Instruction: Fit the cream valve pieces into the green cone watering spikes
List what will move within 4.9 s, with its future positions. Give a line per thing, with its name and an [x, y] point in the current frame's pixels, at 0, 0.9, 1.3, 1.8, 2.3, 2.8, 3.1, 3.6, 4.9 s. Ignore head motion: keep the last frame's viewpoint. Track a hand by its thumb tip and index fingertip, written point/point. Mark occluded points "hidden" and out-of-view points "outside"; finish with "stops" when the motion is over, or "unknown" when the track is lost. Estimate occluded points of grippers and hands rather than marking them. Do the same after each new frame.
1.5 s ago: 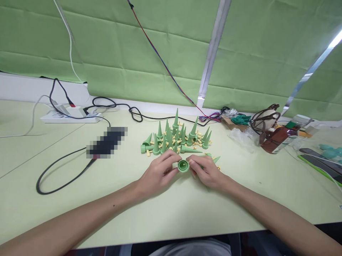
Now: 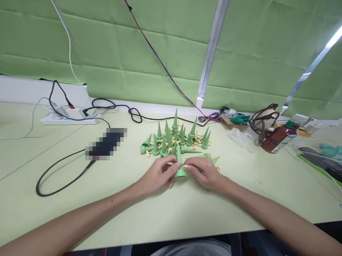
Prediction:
green cone watering spike: [180, 164] [180, 166] [180, 168] [181, 168] [182, 175] [184, 165] [182, 173] [183, 171] [180, 166]
cream valve piece: [185, 166] [185, 166] [185, 165] [185, 164] [187, 165] [190, 159] [188, 163] stops
left hand: [182, 163]/[177, 172] [180, 170]/[183, 170] [179, 172]/[187, 168] [178, 170]/[185, 167] [173, 173]/[187, 172] [175, 165]/[178, 163] [178, 166]/[172, 180] [182, 171]/[178, 178] [184, 171]/[176, 178]
right hand: [186, 166]/[186, 173] [186, 165]/[195, 174] [186, 163]/[194, 176] [186, 162]/[195, 173] [187, 163]/[197, 173] [194, 156]/[197, 171] [191, 161]/[195, 174] [190, 160]/[194, 174] [188, 162]/[196, 172]

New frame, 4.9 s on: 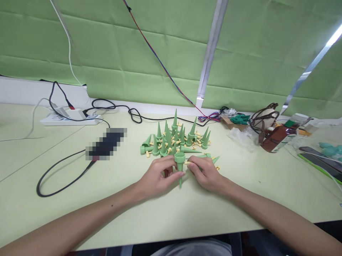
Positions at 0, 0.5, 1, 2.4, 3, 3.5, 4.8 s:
left hand: [183, 171]/[175, 178] [177, 169]/[185, 170] [176, 168]/[184, 164] [180, 166]/[175, 174] [181, 168]/[181, 171] [180, 169]/[178, 174] [181, 166]/[173, 171]

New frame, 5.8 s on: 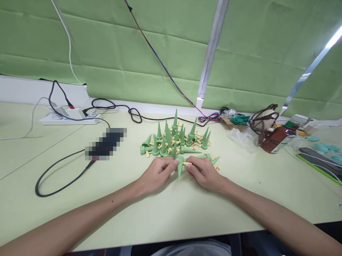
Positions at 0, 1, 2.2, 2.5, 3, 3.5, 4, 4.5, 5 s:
green cone watering spike: [181, 164] [182, 171] [183, 166] [182, 170] [182, 173] [180, 165] stops
left hand: [179, 159]/[174, 177] [182, 166]/[177, 170] [181, 171]/[183, 167] [178, 170]/[183, 170] [173, 169]/[185, 169] [176, 166]/[178, 164] [178, 159]/[172, 175] [183, 165]/[177, 173] [183, 169]/[175, 173]

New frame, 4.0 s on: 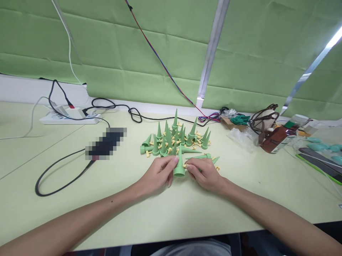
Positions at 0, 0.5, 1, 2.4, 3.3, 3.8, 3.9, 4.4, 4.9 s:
left hand: [178, 159]/[172, 174] [183, 165]/[177, 173] [182, 169]/[175, 173] [180, 169]/[170, 175] [180, 168]/[171, 173] [179, 168]/[171, 173] [180, 168]/[171, 173] [179, 169]/[177, 171] [179, 170]/[179, 171]

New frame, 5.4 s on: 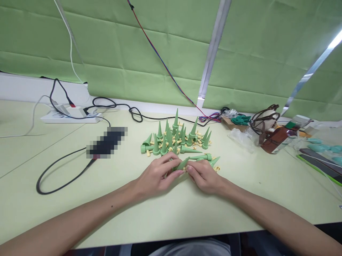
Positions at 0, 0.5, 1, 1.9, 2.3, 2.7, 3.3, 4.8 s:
green cone watering spike: [182, 166] [180, 165] [180, 164] [179, 166] [178, 167] [178, 166] [177, 165] [174, 173]
cream valve piece: [185, 169] [185, 168] [184, 167] [182, 171] [180, 174] [180, 173] [179, 173] [180, 176]
left hand: [181, 170]/[182, 170] [181, 169]/[178, 172] [183, 164]/[181, 165] [184, 161]/[181, 170] [185, 164]/[179, 171] [185, 163]/[180, 172] [184, 160]/[177, 172] [183, 161]/[177, 159]
right hand: [187, 167]/[194, 178] [186, 165]/[194, 177] [183, 170]/[192, 177] [175, 179]/[187, 183] [172, 183]/[186, 186] [172, 184]/[185, 186] [174, 177]/[185, 185] [188, 162]/[200, 174]

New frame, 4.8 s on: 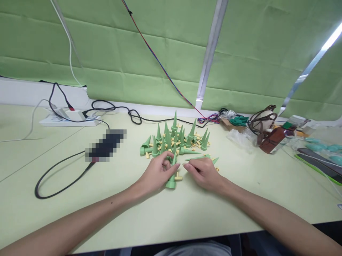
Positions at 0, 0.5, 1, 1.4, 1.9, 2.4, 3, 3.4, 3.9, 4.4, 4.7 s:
green cone watering spike: [172, 175] [171, 181] [172, 184] stops
small cream valve piece: hidden hidden hidden hidden hidden hidden hidden [194, 150] [181, 161] stops
left hand: [181, 163]/[176, 161] [179, 169]/[178, 172] [173, 168]/[176, 169] [180, 175]/[177, 176] [178, 167]/[175, 174] [178, 167]/[177, 172] [178, 167]/[177, 172] [178, 167]/[176, 173] [178, 166]/[178, 162] [178, 167]/[180, 168] [177, 167]/[178, 171]
right hand: [186, 164]/[198, 175] [183, 168]/[196, 177] [187, 160]/[197, 171] [195, 149]/[194, 149] [196, 151]/[190, 151] [195, 152]/[192, 154] [195, 152]/[192, 156] [195, 150]/[192, 151] [187, 163]/[180, 163] [186, 165]/[180, 165] [185, 165]/[180, 165]

